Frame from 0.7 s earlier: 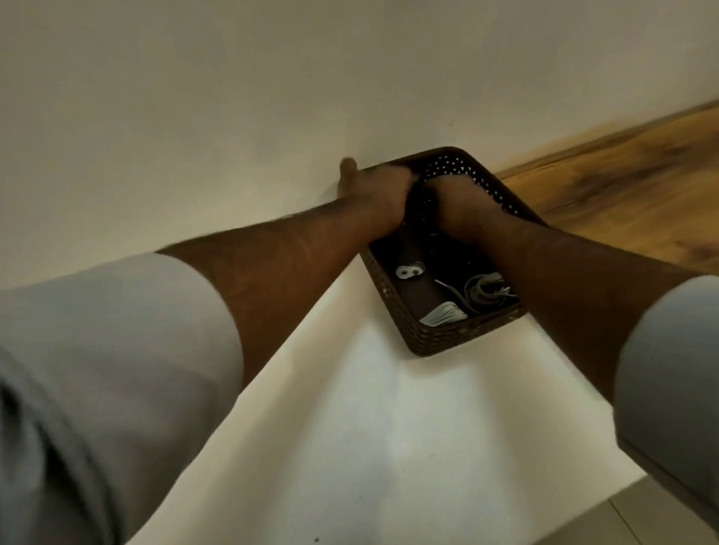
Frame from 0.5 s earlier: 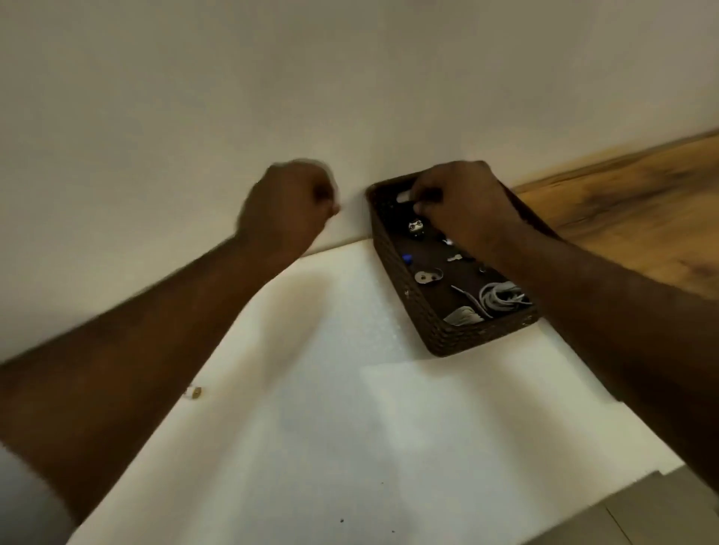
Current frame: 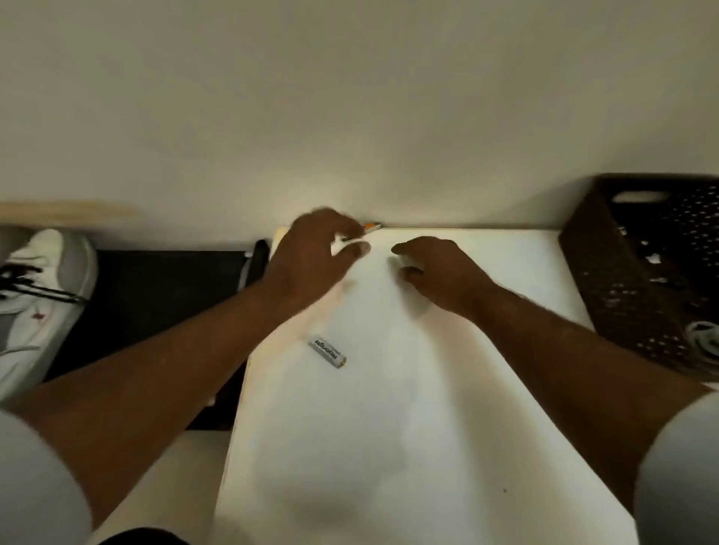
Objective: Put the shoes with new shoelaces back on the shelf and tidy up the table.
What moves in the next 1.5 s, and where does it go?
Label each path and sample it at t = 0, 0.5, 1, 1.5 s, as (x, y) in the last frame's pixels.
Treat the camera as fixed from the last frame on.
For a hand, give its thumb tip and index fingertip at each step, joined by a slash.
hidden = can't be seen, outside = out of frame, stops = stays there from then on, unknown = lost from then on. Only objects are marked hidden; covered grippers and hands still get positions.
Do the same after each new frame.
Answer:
small white battery: (327, 352) (324, 338) (541, 236) hidden
metal nail clipper with orange accent: (362, 230) (354, 248) (702, 187) hidden
left hand: (371, 248)/(362, 232) (341, 365)/(321, 344) (575, 254)/(573, 244) (698, 289)/(697, 266)
right hand: (408, 267)/(393, 242) (370, 238)/(364, 234) (675, 177)/(670, 152) (711, 267)/(690, 265)

